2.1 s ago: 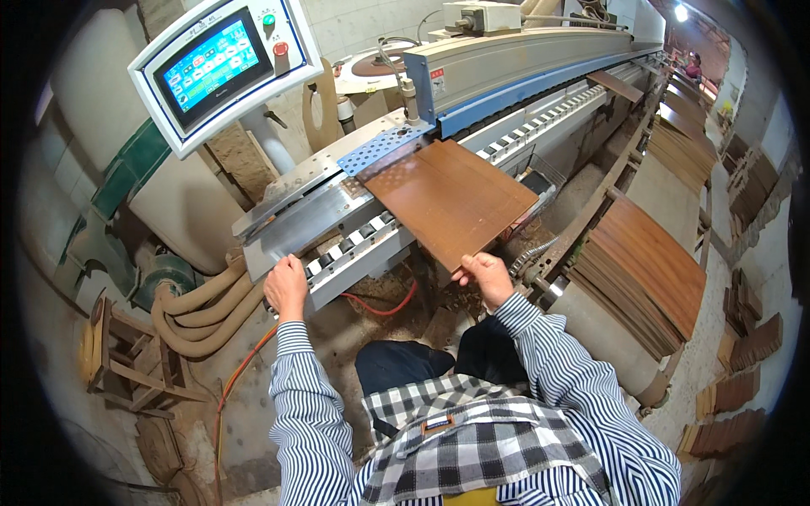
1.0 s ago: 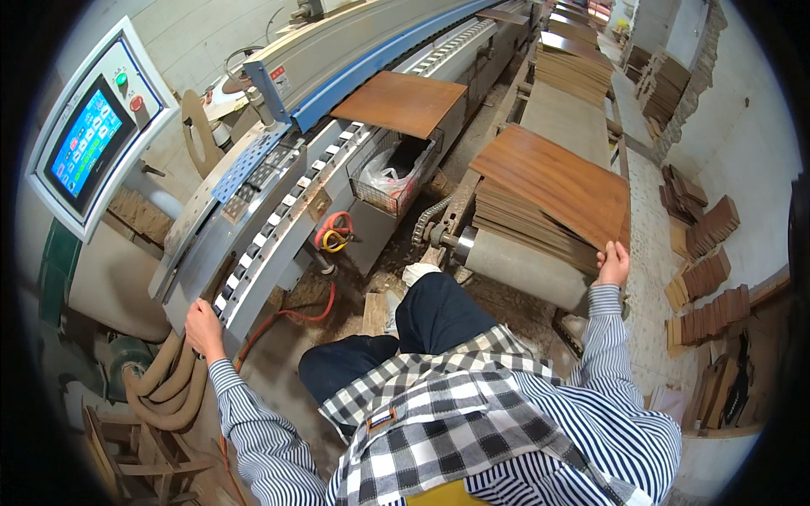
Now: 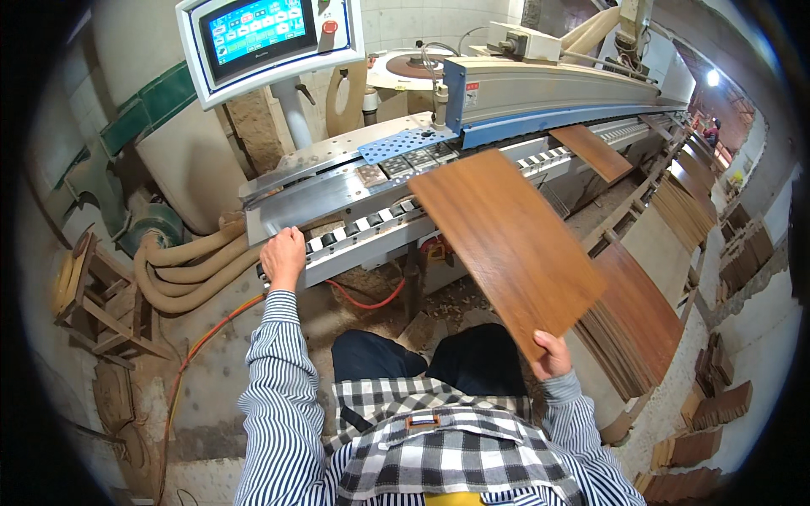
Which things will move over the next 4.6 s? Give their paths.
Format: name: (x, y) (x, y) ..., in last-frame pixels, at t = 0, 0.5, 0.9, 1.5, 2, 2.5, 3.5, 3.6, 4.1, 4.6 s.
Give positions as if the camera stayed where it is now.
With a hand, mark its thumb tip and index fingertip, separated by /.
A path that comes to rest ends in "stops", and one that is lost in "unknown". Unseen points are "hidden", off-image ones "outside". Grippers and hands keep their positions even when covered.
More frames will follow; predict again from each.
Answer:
brown wooden panel: (509, 243) (403, 232) (404, 227) (432, 216) (472, 202) (650, 139) stops
brown wooden panel: (639, 307) (639, 307) (639, 307) (639, 307) (639, 307) (639, 307) (610, 306) (602, 305) (466, 247) (396, 223)
right hand: (537, 338)/(537, 314) (401, 315)/(393, 305) (391, 306)/(382, 309) (427, 287)/(421, 297) (481, 258)/(475, 269) (634, 358)/(648, 355) (592, 356)/(592, 346) (585, 361)/(587, 347) (496, 321)/(493, 314) (408, 301)/(398, 291)

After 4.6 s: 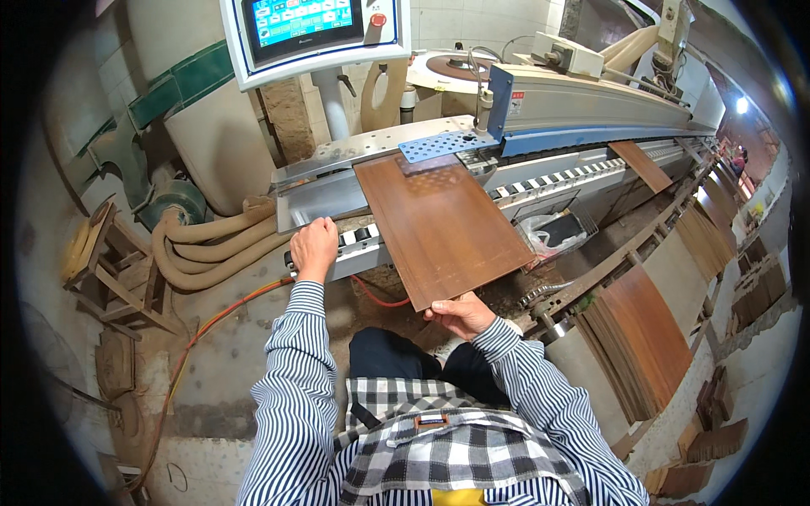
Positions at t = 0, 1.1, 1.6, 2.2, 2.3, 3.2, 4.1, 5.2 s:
brown wooden panel: (440, 225) (484, 216) (627, 221) stops
brown wooden panel: (648, 329) (648, 329) (648, 329) (644, 325) (642, 323) (631, 340) (486, 260) (495, 218)
left hand: (328, 219)/(323, 232) (326, 219)/(320, 232) (323, 216)/(316, 226) (415, 391)/(423, 383) (416, 394)/(426, 386) (405, 347)/(405, 344) (461, 342)/(470, 338) (433, 269)/(410, 248)
right hand: (435, 303)/(426, 293) (477, 281)/(471, 292) (573, 289)/(564, 284) (657, 396)/(658, 395) (653, 393)/(653, 393) (628, 383)/(619, 379) (508, 319)/(502, 308) (494, 380)/(489, 374)

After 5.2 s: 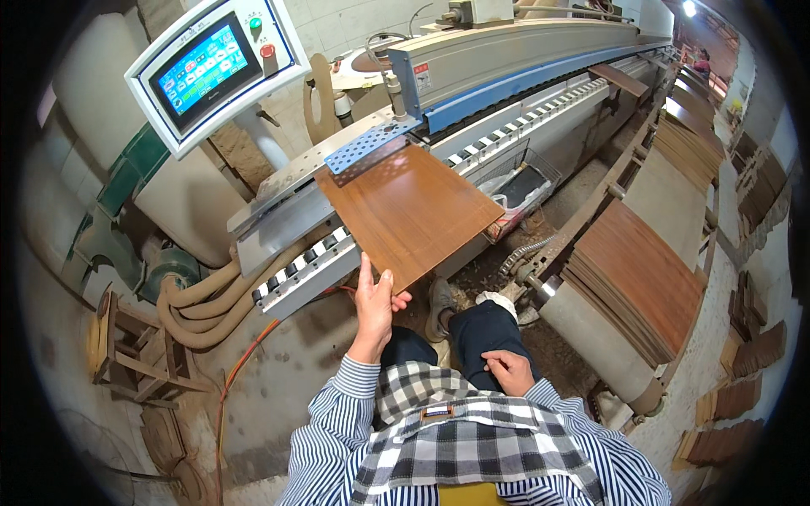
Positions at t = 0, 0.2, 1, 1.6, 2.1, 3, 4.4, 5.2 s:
brown wooden panel: (408, 213) (440, 201) (527, 155) stops
brown wooden panel: (642, 269) (642, 269) (639, 266) (612, 280) (490, 247) (355, 245) (443, 198) (541, 113)
brown wooden panel: hidden hidden hidden (640, 312) (640, 312) (640, 312) (640, 312) (644, 271)
left hand: (389, 272)/(365, 256) (418, 251)/(392, 238) (268, 263)/(266, 269) (285, 251)/(282, 263) (285, 253)/(285, 266) (285, 253)/(286, 267) (284, 250)/(284, 262) (282, 250)/(279, 259)
right hand: (493, 361)/(487, 355) (496, 361)/(490, 356) (670, 338)/(672, 337) (618, 336)/(615, 332) (551, 327)/(549, 304) (392, 307)/(385, 309) (481, 242)/(474, 254) (670, 343)/(674, 343)

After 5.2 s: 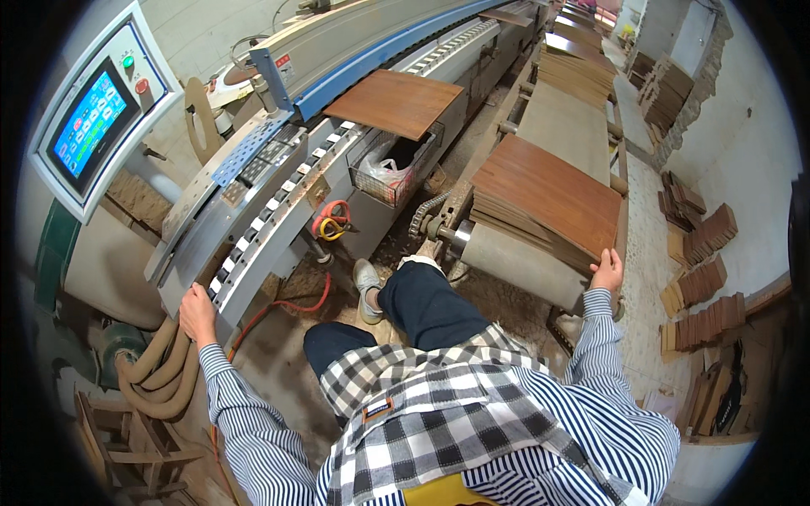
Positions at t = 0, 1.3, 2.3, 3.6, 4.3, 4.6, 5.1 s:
brown wooden panel: (551, 190) (232, 256) (219, 250) (488, 17) stops
brown wooden panel: hidden (547, 196) (547, 196) (547, 196) (554, 207) (552, 208) (403, 203)
right hand: (606, 250)/(610, 249) (360, 289)/(349, 286) (299, 300)/(303, 316) (518, 228)/(519, 218) (574, 273)/(573, 270) (556, 262)/(553, 258) (488, 270)/(478, 253)

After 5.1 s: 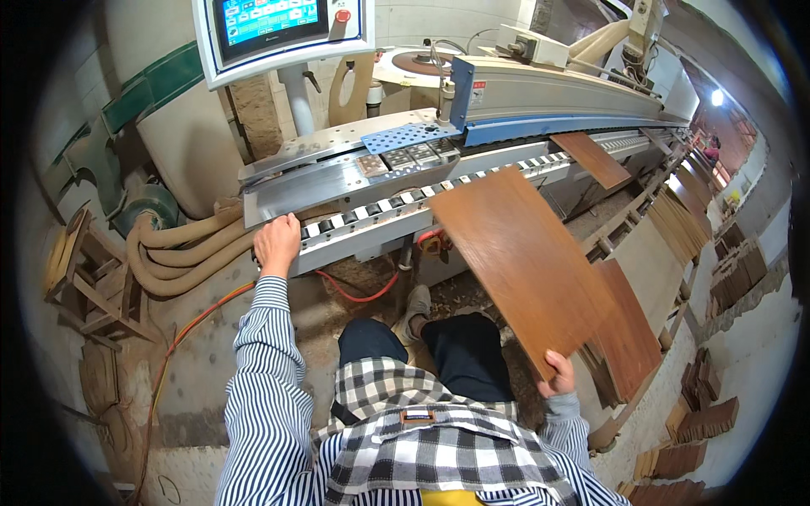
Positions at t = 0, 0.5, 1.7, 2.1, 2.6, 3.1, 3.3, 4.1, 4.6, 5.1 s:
brown wooden panel: (519, 263) (387, 224) (437, 202) (487, 195) (594, 172) stops
brown wooden panel: (629, 329) (629, 329) (629, 329) (629, 329) (629, 329) (619, 333) (613, 339) (436, 231) (403, 212) (431, 206)
right hand: (547, 353)/(544, 335) (396, 308)/(382, 296) (421, 274)/(417, 286) (480, 249)/(471, 262) (607, 386)/(588, 383) (599, 401)/(595, 396) (595, 400)/(596, 392) (456, 303)/(449, 294) (392, 294)/(380, 300) (409, 287)/(398, 298)

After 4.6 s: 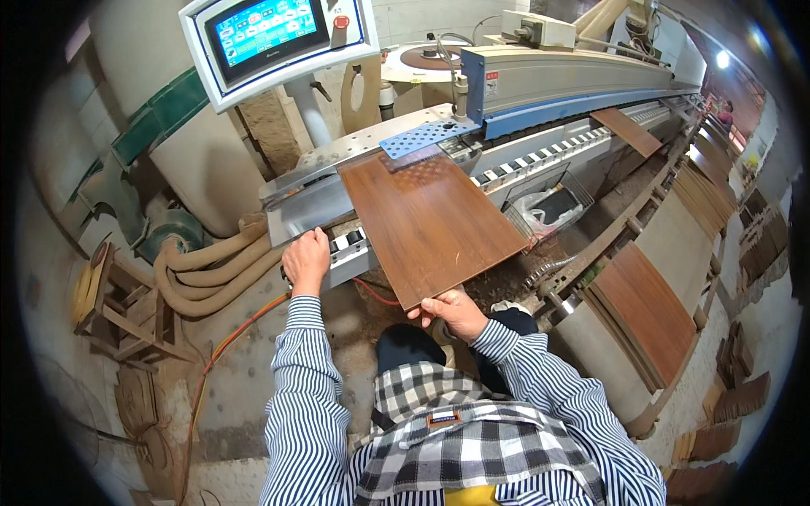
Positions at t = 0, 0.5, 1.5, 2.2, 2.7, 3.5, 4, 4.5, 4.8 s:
brown wooden panel: (432, 223) (455, 216) (516, 192) (623, 150) stops
brown wooden panel: (648, 309) (648, 309) (648, 309) (646, 307) (643, 304) (605, 288) (450, 238) (420, 227) (428, 225)
right hand: (426, 299)/(415, 306) (443, 290)/(433, 302) (519, 248)/(510, 259) (665, 379)/(668, 381) (649, 374)/(645, 377) (606, 370)/(607, 354) (480, 307)/(471, 294) (408, 308)/(400, 312) (417, 303)/(408, 309)

